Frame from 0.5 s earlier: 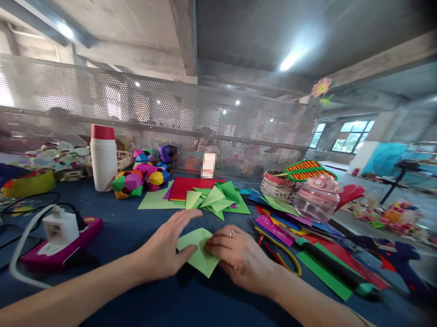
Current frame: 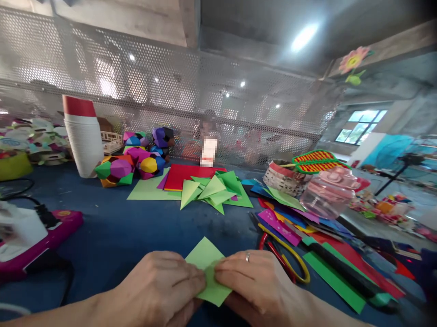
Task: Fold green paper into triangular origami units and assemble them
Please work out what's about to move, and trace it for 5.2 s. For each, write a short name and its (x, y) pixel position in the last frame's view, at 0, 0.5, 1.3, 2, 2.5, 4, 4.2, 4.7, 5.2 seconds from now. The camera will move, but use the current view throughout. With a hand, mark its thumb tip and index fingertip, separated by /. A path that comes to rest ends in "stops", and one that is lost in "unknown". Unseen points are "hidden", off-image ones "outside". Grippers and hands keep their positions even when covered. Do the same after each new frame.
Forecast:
light green origami paper square: (208, 270) (209, 267) (209, 273) (210, 277) (215, 284) (214, 278) (215, 278) (216, 280) (196, 237)
left hand: (201, 287)/(215, 289) (193, 262)/(202, 253) (196, 258)/(197, 272) (194, 258)/(197, 273) unknown
right hand: (218, 293)/(214, 286) (216, 263)/(235, 285) (219, 264)/(231, 276) (222, 267)/(221, 264) (222, 267)/(220, 268) (220, 264)/(213, 250) (216, 257)/(212, 251) (219, 257)/(212, 257) (212, 226)/(208, 229)

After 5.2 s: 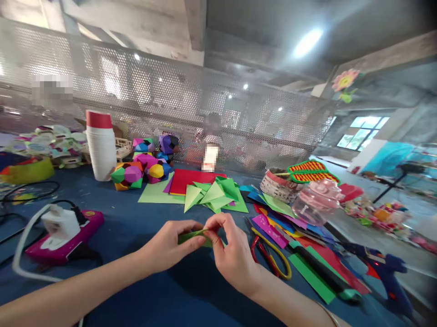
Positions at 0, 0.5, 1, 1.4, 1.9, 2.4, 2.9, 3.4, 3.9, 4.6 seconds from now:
light green origami paper square: (199, 238) (197, 244) (205, 234) (208, 234) (212, 230) (212, 231) (211, 232) (204, 245) (198, 250) (199, 237)
left hand: (206, 238)/(205, 236) (208, 239)/(197, 254) (208, 237)/(200, 251) (208, 240)/(198, 252) (204, 235)/(201, 247) (203, 234)/(199, 253) (202, 234)/(177, 261) (206, 235)/(196, 245) (209, 268)/(202, 271) (201, 258)/(195, 262)
right hand: (212, 229)/(209, 231) (203, 228)/(203, 237) (215, 223)/(214, 230) (219, 222)/(220, 230) (224, 217)/(225, 225) (224, 218)/(226, 226) (223, 217)/(225, 225) (216, 226)/(218, 234) (208, 238)/(207, 244) (195, 252)/(202, 230)

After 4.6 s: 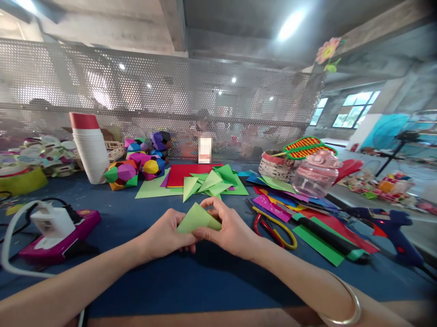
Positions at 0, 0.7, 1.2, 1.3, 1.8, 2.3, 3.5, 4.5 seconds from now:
light green origami paper square: (198, 219) (196, 217) (193, 214) (192, 211) (191, 210) (190, 208) (198, 224) (198, 232)
left hand: (202, 239)/(197, 244) (199, 232)/(192, 239) (197, 226)/(189, 233) (197, 225)/(188, 233) (198, 222)/(189, 229) (197, 219)/(189, 226) (202, 240)/(192, 245) (206, 243)/(194, 251)
right hand: (195, 233)/(200, 212) (196, 236)/(198, 207) (200, 226)/(206, 205) (202, 224)/(207, 204) (209, 217)/(212, 201) (212, 200)/(212, 205) (199, 224)/(207, 227) (204, 226)/(210, 232)

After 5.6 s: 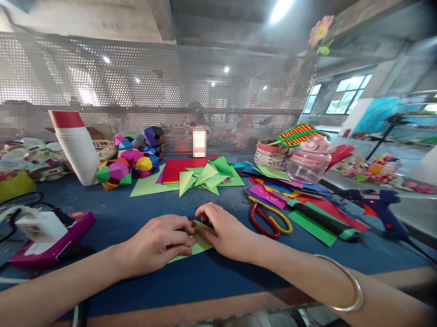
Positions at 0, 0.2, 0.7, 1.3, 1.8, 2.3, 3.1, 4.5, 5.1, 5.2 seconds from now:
light green origami paper square: (199, 242) (199, 240) (201, 241) (202, 240) (203, 239) (202, 242) (194, 242) (203, 236) (185, 248) (192, 243)
red and yellow handled scissors: (264, 211) (264, 211) (264, 211) (264, 211) (255, 198) (253, 211) (214, 220) (155, 235) (198, 225) (216, 221)
left hand: (192, 248)/(195, 250) (191, 252)/(193, 252) (190, 251)/(194, 249) (190, 251)/(193, 250) (190, 250)/(192, 250) (188, 252)/(194, 245) (184, 254)/(200, 208) (171, 237)/(195, 212) (176, 227)/(197, 201) (176, 226)/(197, 200)
right hand: (203, 231)/(198, 222) (194, 246)/(194, 219) (223, 240)/(214, 206) (233, 230)/(216, 221) (248, 208)/(243, 205) (250, 219)/(245, 204) (208, 221)/(210, 210) (151, 229)/(162, 226) (187, 216)/(196, 214) (202, 215)/(211, 211)

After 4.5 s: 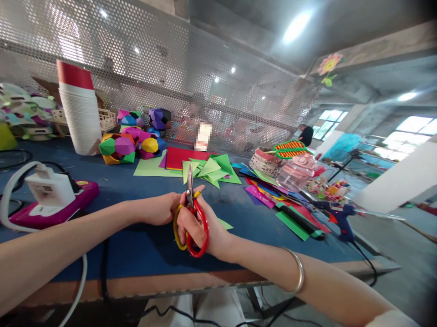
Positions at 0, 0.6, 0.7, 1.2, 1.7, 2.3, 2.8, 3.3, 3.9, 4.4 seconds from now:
light green origami paper square: (208, 221) (192, 229) (199, 226) (204, 225) (203, 224) (190, 200) (198, 195) (195, 187) (194, 188) (193, 192)
red and yellow handled scissors: (190, 211) (214, 209) (228, 208) (246, 205) (253, 199) (256, 203) stops
left hand: (179, 218)/(203, 199) (184, 210)/(207, 190) (185, 209)/(207, 188) (186, 210)/(209, 189) (191, 207)/(210, 188) (197, 183)/(200, 184) (200, 187)/(204, 190) (190, 179)/(200, 181) (191, 180)/(194, 175) (191, 197)/(194, 178)
right hand: (176, 207)/(181, 206) (202, 201)/(208, 200) (216, 202)/(220, 200) (238, 203)/(238, 203) (249, 201)/(243, 195) (198, 200)/(199, 199) (208, 198)/(203, 185) (210, 198)/(205, 172) (211, 203)/(195, 197) (213, 199)/(201, 198)

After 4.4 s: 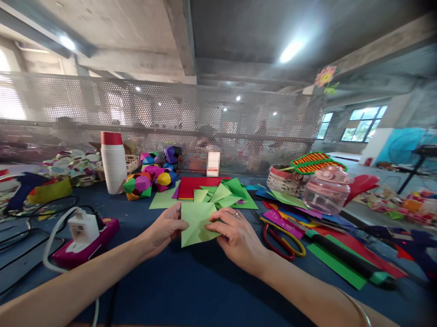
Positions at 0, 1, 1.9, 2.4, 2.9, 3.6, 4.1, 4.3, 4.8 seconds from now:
light green origami paper square: (198, 223) (214, 248) (217, 260) stops
left hand: (195, 229)/(200, 208) (207, 275)/(223, 251) (202, 251)/(207, 234) (201, 251)/(193, 260) (204, 249)/(201, 259) stops
right hand: (220, 230)/(207, 230) (231, 254)/(222, 256) (227, 255)/(228, 248) (225, 258)/(224, 247) (224, 248)/(228, 255) stops

